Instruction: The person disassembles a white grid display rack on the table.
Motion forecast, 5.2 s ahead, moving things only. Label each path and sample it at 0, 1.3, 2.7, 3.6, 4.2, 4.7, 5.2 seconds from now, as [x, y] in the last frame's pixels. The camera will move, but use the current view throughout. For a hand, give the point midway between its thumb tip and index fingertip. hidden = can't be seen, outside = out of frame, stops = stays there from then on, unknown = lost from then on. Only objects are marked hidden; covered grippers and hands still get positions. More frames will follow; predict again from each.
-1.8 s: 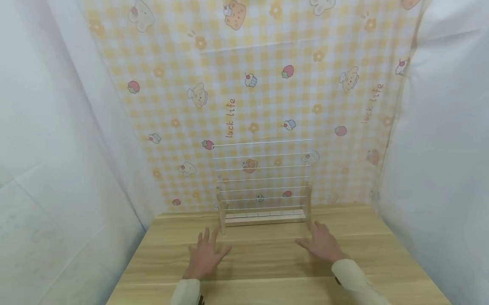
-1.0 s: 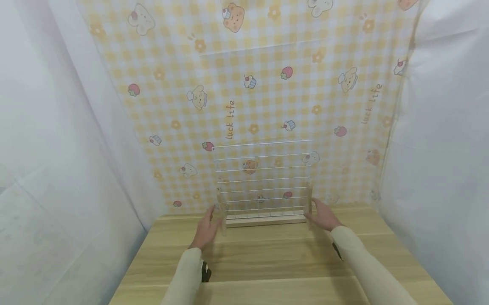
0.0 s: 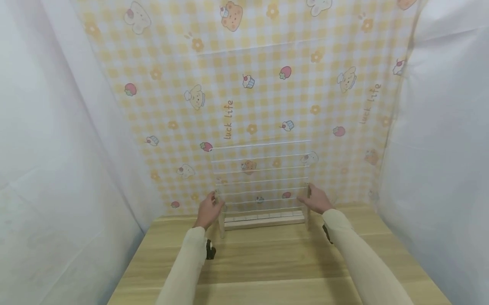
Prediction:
white wire grid panel: [263, 182] [252, 203] [250, 207] [250, 204] [245, 189] [242, 177] [244, 164]
wooden rack base: [264, 219] [260, 241] [257, 246] stops
left hand: [216, 196] [216, 237] [216, 243] stops
right hand: [302, 191] [292, 194] [254, 194] [252, 191] [248, 173] [246, 163] [249, 152]

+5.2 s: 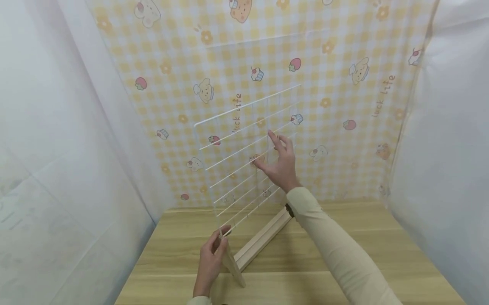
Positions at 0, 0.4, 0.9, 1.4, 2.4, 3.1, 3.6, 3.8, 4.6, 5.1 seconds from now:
white wire grid panel: [253, 158] [260, 148] [274, 149] [296, 170] [319, 213] [324, 227] [324, 226] [322, 227] [325, 227] [327, 230]
left hand: [224, 235] [225, 235] [225, 235] [225, 235] [226, 235] [225, 235] [225, 237] [225, 237] [225, 242] [227, 248]
right hand: [258, 146] [265, 136] [279, 138] [301, 155] [316, 194] [319, 209] [321, 211] [323, 211] [327, 211] [330, 214]

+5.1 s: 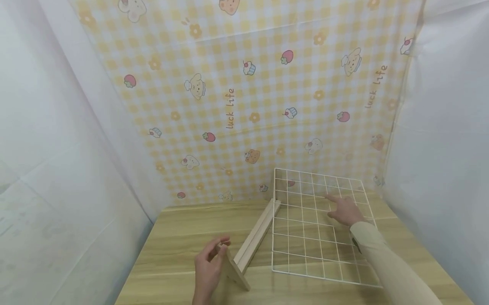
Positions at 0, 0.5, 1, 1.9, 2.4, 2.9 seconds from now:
white wire grid panel: [323, 223] [325, 224] [325, 230] [323, 235] stops
left hand: [224, 245] [228, 249] [239, 255] [257, 259] [260, 258] [259, 254]
right hand: [326, 207] [329, 208] [326, 214] [324, 220] stops

